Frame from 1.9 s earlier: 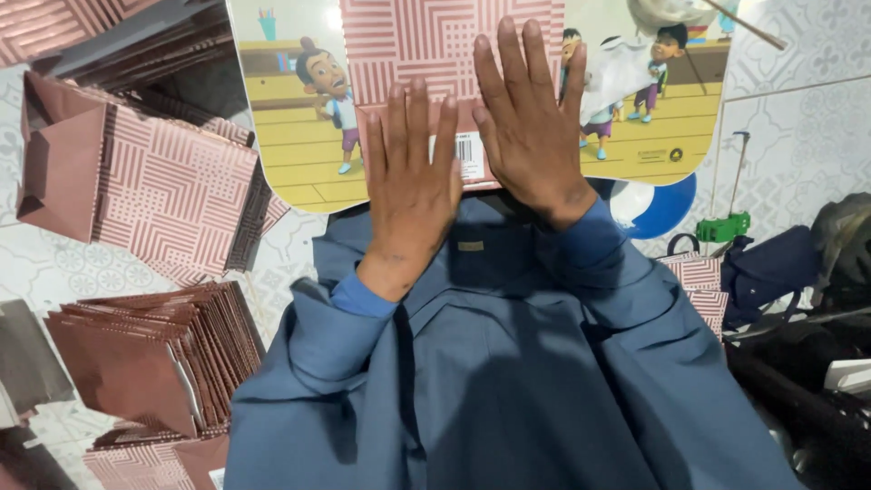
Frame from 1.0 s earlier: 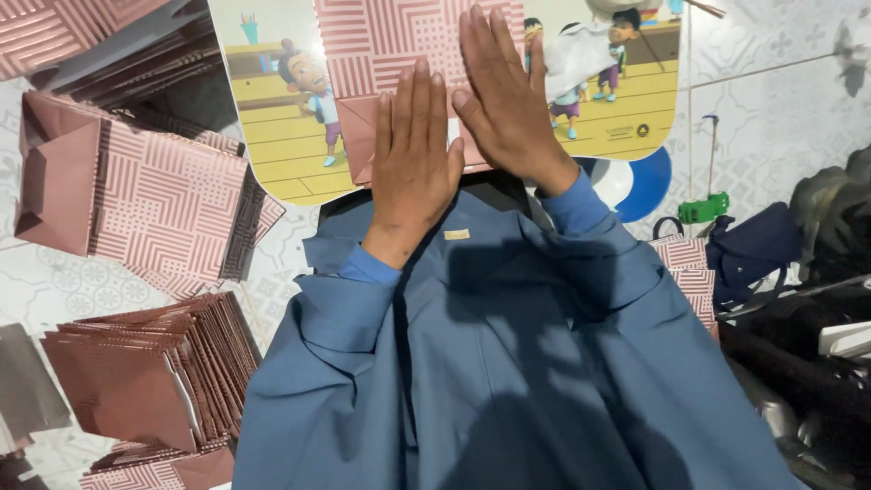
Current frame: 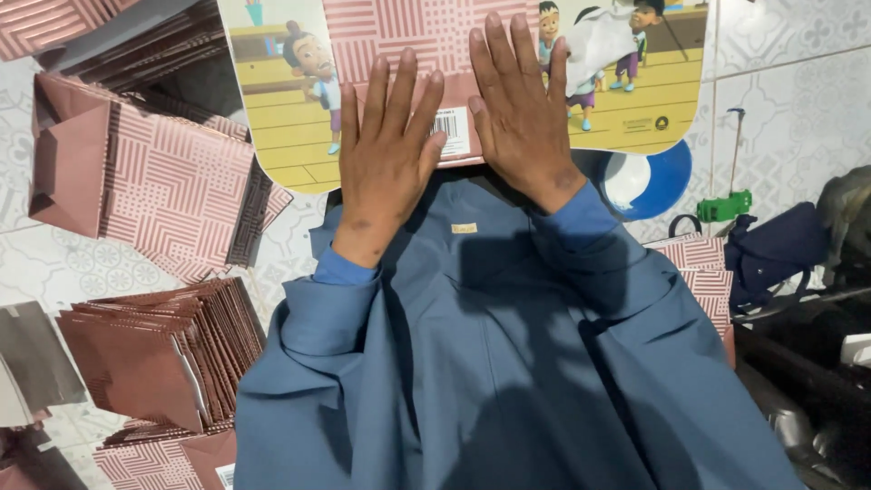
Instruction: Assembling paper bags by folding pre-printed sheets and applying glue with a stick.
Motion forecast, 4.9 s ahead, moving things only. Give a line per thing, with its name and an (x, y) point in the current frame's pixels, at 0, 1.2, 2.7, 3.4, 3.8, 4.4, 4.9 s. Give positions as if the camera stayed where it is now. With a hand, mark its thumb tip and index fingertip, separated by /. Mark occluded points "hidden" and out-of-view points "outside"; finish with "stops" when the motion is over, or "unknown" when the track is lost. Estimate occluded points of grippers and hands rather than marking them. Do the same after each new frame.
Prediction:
pink patterned paper bag: (143, 171) (143, 171) (143, 171) (143, 171) (151, 201) (97, 215) (322, 159)
left hand: (446, 132)/(438, 74) (408, 119)/(400, 57) (440, 180)/(409, 94) (145, 283)/(95, 263) (164, 277)/(126, 286) (81, 332)/(8, 339) (150, 242)/(107, 175)
right hand: (473, 97)/(476, 36) (432, 65)/(422, 9) (458, 182)/(455, 94) (187, 295)/(143, 248) (197, 203)/(176, 151) (164, 248)/(128, 192) (439, 140)/(419, 93)

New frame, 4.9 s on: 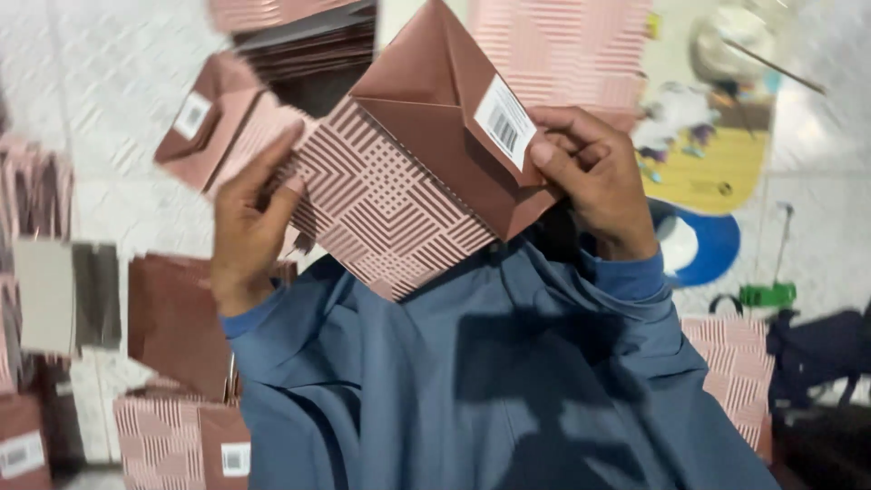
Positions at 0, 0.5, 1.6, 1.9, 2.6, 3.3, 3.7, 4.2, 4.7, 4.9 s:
pink patterned paper bag: (415, 170) (544, 72) (522, 91) (532, 87) (530, 85) (533, 79) (537, 78) (552, 80) stops
wooden glue stick: (773, 67) (773, 67) (773, 67) (773, 67) (806, 41) (774, 28) (773, 28) (621, 84) (555, 63) (563, 57)
left hand: (299, 187)/(292, 130) (506, 155)/(517, 96) (538, 126)/(541, 78) (588, 173)/(589, 102) (585, 168)/(594, 101) (584, 166)/(591, 101) (588, 164)/(588, 100) (584, 169)/(585, 103) (582, 159)/(575, 114) (582, 162)/(576, 112)
right hand: (538, 151)/(528, 117) (562, 199)/(563, 170) (582, 201)/(568, 191) (670, 169)/(680, 163) (794, 43)/(802, 25) (776, 29)/(784, 17) (776, 26)/(781, 16) (662, 98)/(665, 95) (569, 71)/(573, 60) (567, 67)/(569, 57)

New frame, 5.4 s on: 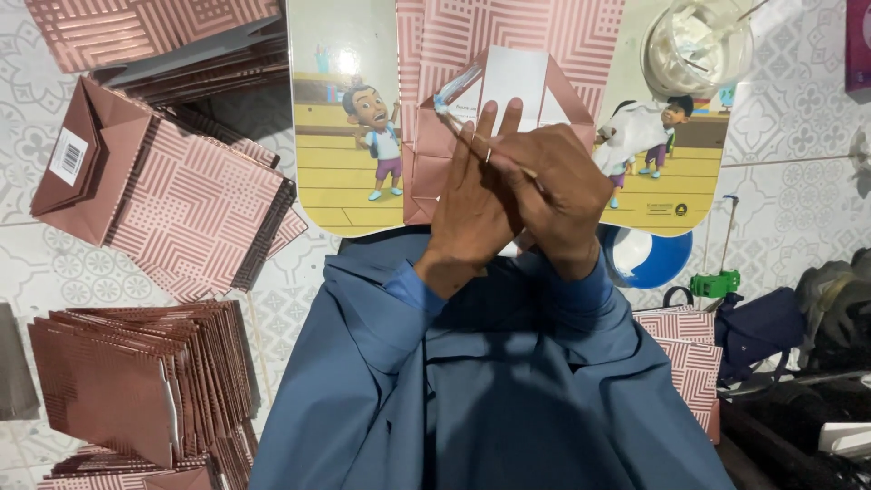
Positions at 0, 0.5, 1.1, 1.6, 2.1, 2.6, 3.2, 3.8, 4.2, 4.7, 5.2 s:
wooden glue stick: (487, 147) (520, 95) (473, 158) (628, 114) (632, 112) (668, 151) (649, 176) (826, 94) (777, 55) (813, 80) (814, 84)
left hand: (544, 185)/(537, 131) (549, 190)/(542, 133) (538, 179)/(556, 126) stops
right hand: (488, 154)/(489, 144) (526, 120)/(522, 108) (484, 186)/(472, 172) (653, 140)/(642, 118) (660, 123)/(648, 111) (695, 156)/(679, 150) (653, 175)/(643, 164) (849, 98)/(842, 94) (778, 53)/(785, 52) (832, 86)/(827, 73) (838, 103)/(841, 79)

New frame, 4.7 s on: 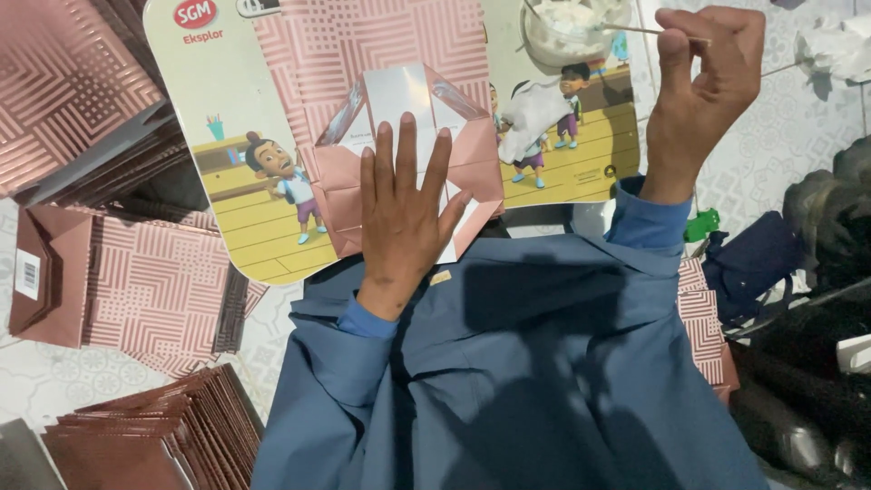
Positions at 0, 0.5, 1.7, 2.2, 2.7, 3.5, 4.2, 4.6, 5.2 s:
pink patterned paper bag: (399, 95) (397, 99) (397, 96) (395, 95) (392, 95) (393, 141) (392, 145) (391, 147) (380, 109)
wooden glue stick: (648, 31) (650, 34) (530, 115) (522, 118) (509, 122) (531, 228) (493, 251) (501, 253) (665, 81)
left hand: (470, 190)/(444, 132) (466, 191)/(443, 132) (467, 189)/(442, 130) (466, 187)/(441, 128) (464, 186)/(439, 131) (448, 190)/(434, 142) stops
right hand: (665, 33)/(663, 19) (676, 47)/(676, 23) (548, 113)/(549, 107) (534, 121)/(533, 115) (522, 126)/(516, 118) (551, 233)/(551, 218) (507, 289)/(498, 270) (522, 263)/(516, 263) (642, 78)/(642, 56)

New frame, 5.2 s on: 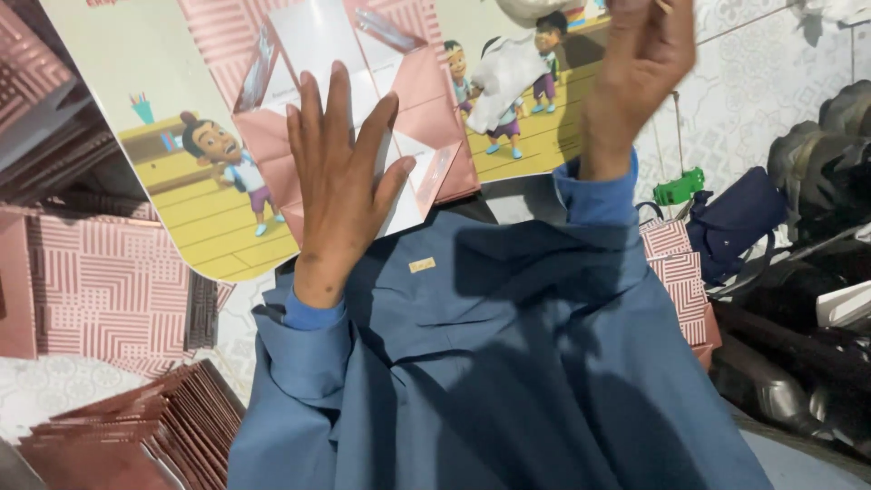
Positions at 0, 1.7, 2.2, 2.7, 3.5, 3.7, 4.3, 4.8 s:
pink patterned paper bag: (331, 61) (348, 63) (337, 65) (332, 85) (350, 117) stops
wooden glue stick: (660, 4) hidden hidden hidden (504, 173) (499, 183) (501, 179) (499, 192)

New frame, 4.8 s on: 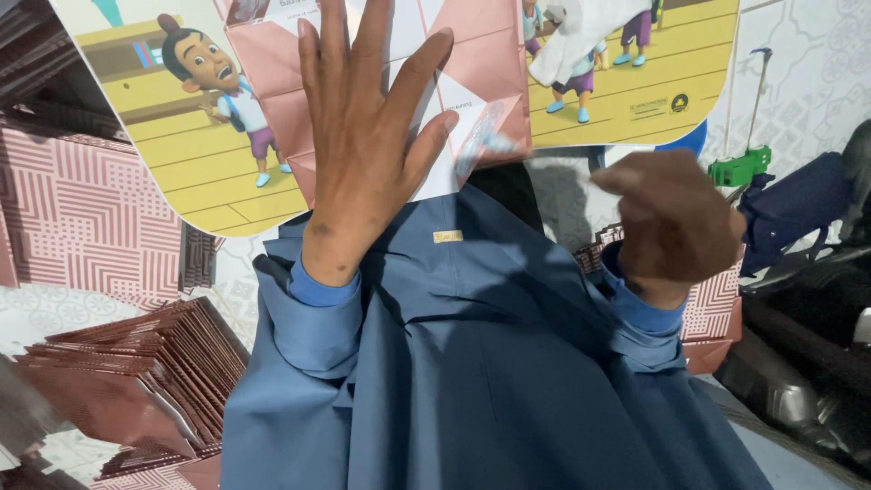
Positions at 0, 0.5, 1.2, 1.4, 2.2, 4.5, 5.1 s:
wooden glue stick: (572, 169) (569, 177) (478, 198) (505, 188) (502, 205) hidden (379, 182)
left hand: (457, 101)/(448, 38) (453, 104)/(448, 37) (403, 98)/(451, 35) (401, 98)/(449, 31) (403, 94)/(450, 36) (396, 189)/(310, 96) (401, 200)/(293, 89)
right hand: (624, 194)/(623, 187) (611, 196)/(603, 189) (515, 208)/(510, 199) (551, 260)/(545, 191) (577, 288)/(555, 206) (738, 145)/(737, 104) (416, 198)/(394, 191)

